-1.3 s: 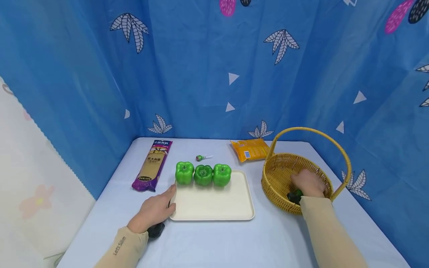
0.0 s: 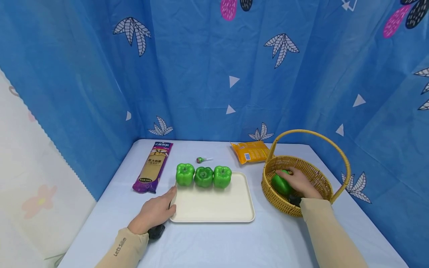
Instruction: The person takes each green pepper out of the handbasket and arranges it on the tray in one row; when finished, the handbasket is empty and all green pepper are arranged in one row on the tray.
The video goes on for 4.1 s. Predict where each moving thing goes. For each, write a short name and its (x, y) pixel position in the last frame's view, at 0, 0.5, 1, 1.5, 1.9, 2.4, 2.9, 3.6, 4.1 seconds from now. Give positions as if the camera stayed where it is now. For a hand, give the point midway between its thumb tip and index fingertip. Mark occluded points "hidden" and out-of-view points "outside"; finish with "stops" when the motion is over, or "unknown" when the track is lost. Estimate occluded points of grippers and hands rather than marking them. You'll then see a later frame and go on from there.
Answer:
green bell pepper: (282, 182) (283, 177) (284, 177) (284, 175) (283, 177) (283, 176) (290, 168) (270, 161) (244, 172)
right hand: (284, 171) (287, 167) (289, 165) (291, 168) (288, 168) (283, 170) (292, 161) (273, 156) (246, 167)

